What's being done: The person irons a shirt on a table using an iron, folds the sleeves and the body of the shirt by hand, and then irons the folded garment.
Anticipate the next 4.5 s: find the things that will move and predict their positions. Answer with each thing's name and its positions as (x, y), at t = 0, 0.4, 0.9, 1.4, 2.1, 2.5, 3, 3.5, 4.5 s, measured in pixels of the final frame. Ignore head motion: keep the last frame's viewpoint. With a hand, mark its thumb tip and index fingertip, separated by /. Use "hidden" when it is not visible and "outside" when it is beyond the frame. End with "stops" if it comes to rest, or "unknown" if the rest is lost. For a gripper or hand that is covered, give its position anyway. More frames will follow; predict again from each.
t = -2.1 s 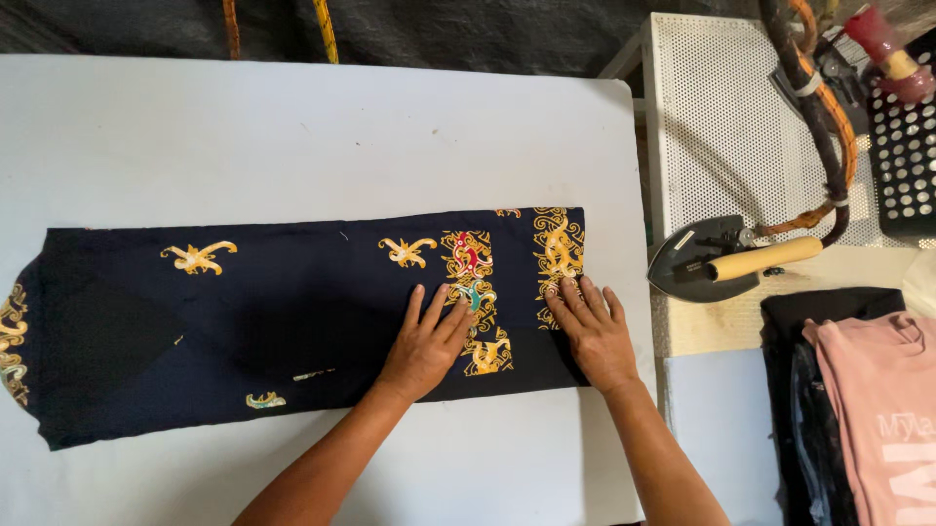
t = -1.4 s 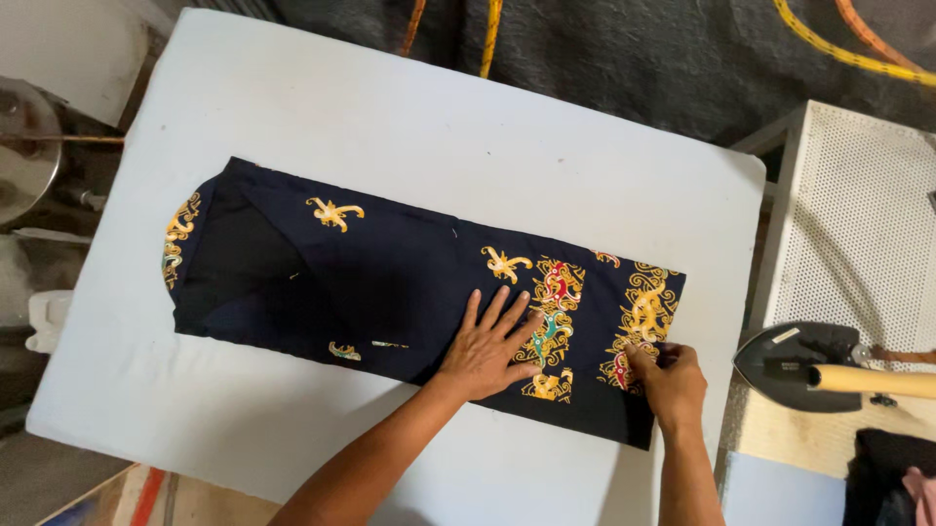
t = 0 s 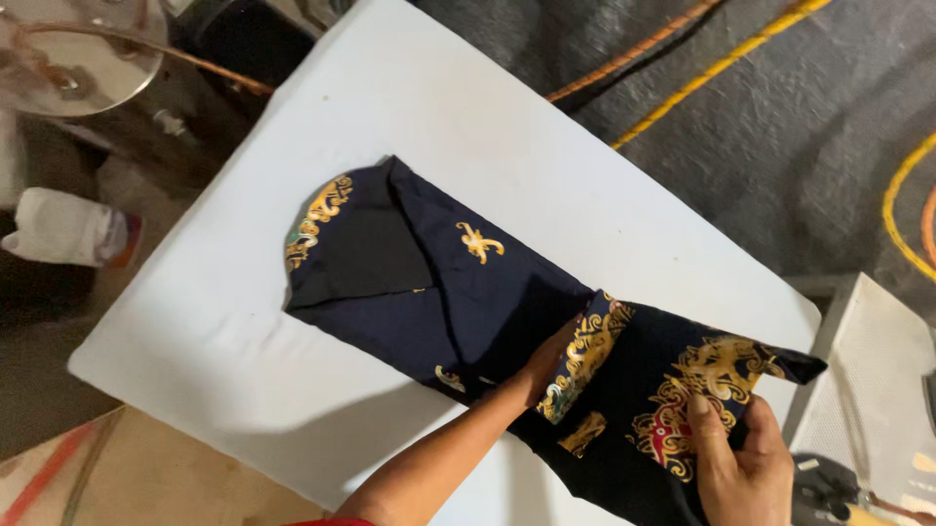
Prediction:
navy shirt with gold and red batik pattern: (534, 336) (477, 322) (442, 296) (413, 300) (428, 312) (419, 315) (415, 318) (408, 317) (500, 365)
left hand: (587, 325)/(606, 329) (569, 340)/(603, 340) (344, 273)/(398, 277) (318, 308)/(328, 309) (313, 315)/(328, 324) (318, 315)/(334, 318) (317, 316)/(336, 319) (313, 334)/(312, 336) (425, 440)/(444, 402)
right hand: (703, 405)/(706, 390) (621, 357)/(630, 344) (350, 261)/(382, 238) (534, 292)/(543, 279) (424, 220)/(435, 205) (355, 259)/(368, 247) (353, 256)/(363, 240) (371, 239)/(374, 224) (613, 368)/(613, 341)

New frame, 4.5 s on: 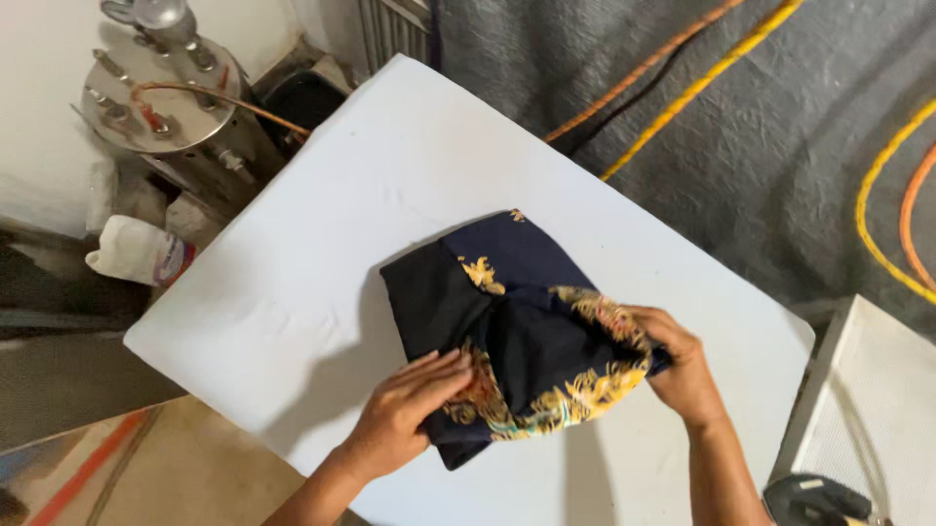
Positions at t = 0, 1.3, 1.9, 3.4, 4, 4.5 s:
navy shirt with gold and red batik pattern: (512, 333) (587, 384) (632, 413) (612, 409) (612, 409) (600, 409)
left hand: (443, 408)/(461, 369) (604, 363)/(616, 344) (585, 335)/(594, 322) (609, 352)/(618, 322) (495, 442)/(507, 395) (492, 418)/(481, 414)
right hand: (619, 349)/(617, 322) (582, 488)/(600, 462) (741, 412)/(731, 396) (657, 419)/(683, 405) (582, 523)/(618, 508) (601, 524)/outside

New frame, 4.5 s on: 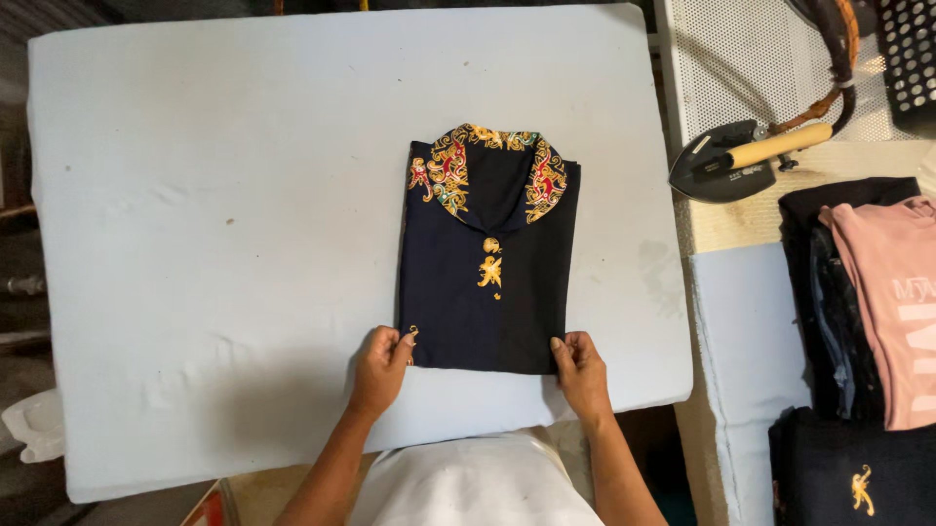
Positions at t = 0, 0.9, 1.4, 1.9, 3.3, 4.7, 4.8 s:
black steam iron with wooden handle: (727, 161) (727, 161) (727, 161) (659, 169) (426, 192) (470, 354) (481, 346)
left hand: (410, 339)/(400, 343) (573, 334)/(564, 282) (573, 382)/(564, 328) (516, 339)/(496, 294) (400, 362)/(383, 368) (386, 346)/(375, 353) (388, 346)/(377, 354)
right hand: (554, 340)/(557, 349) (578, 168)/(573, 184) (665, 223)/(679, 185) (672, 169)/(679, 146) (399, 171)/(424, 156) (472, 361)/(471, 348) (487, 356)/(491, 338)

